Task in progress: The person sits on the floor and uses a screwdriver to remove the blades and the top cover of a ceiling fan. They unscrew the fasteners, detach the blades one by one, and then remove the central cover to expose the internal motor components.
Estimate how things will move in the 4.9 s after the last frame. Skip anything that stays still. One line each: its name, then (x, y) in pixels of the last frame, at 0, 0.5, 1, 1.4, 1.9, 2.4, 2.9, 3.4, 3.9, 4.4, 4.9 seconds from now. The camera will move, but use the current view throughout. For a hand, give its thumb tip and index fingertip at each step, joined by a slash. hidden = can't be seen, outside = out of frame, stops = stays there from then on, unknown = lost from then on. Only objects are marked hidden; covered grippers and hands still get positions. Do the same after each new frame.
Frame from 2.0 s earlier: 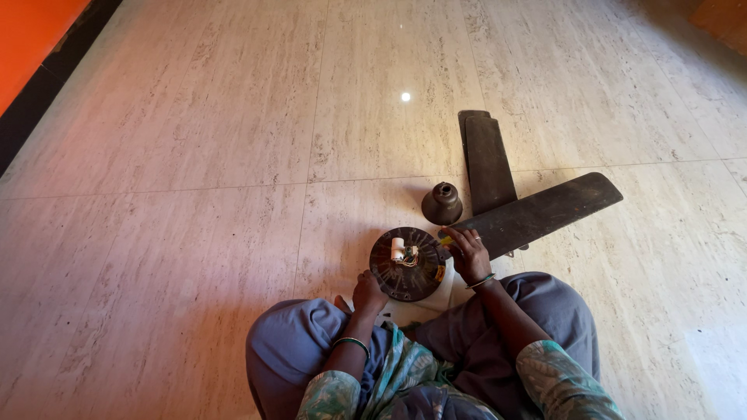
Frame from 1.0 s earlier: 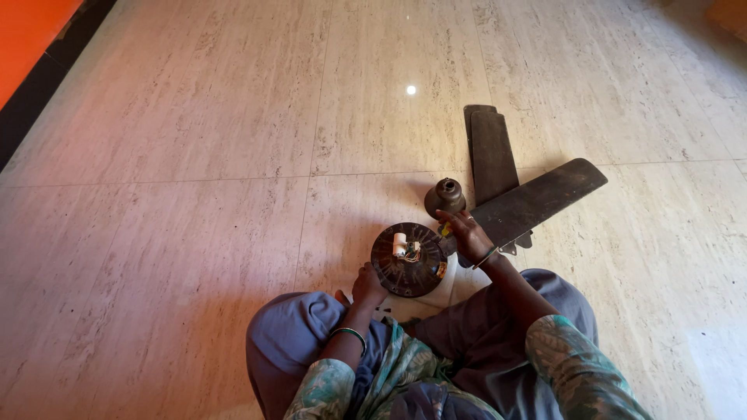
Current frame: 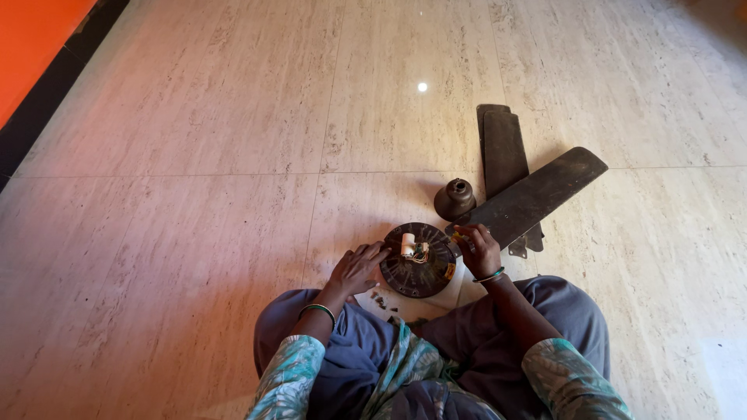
dark brown fan blade: (537, 195) (535, 195) (539, 192) (541, 192) (542, 195) (552, 203) (554, 207) stops
left hand: (374, 285)/(385, 250) (371, 281)/(383, 253) (455, 282)/(463, 255) stops

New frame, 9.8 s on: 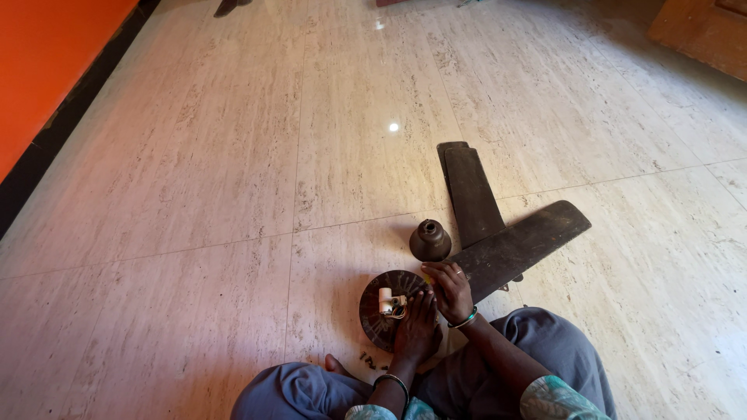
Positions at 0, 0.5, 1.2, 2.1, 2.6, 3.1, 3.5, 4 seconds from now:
yellow-handled screwdriver: (428, 280) (429, 284) (507, 277) (432, 280) (468, 296) (483, 291) (488, 295) (562, 296)
dark brown fan blade: (516, 247) (517, 250) (516, 264) stops
left hand: (439, 326)/(433, 297) (439, 326)/(434, 298) (376, 347)/(376, 334) (331, 336)/(326, 333) (382, 342)/(380, 362) (360, 345)/(359, 344) (362, 341)/(363, 342) (365, 348)/(365, 349)
right hand: (430, 280)/(427, 269) (431, 286)/(429, 273) (497, 266)/(497, 270) (432, 283)/(430, 276) (451, 290)/(453, 290) (478, 290)/(470, 284) (476, 292)/(478, 293) (551, 273)/(541, 277)

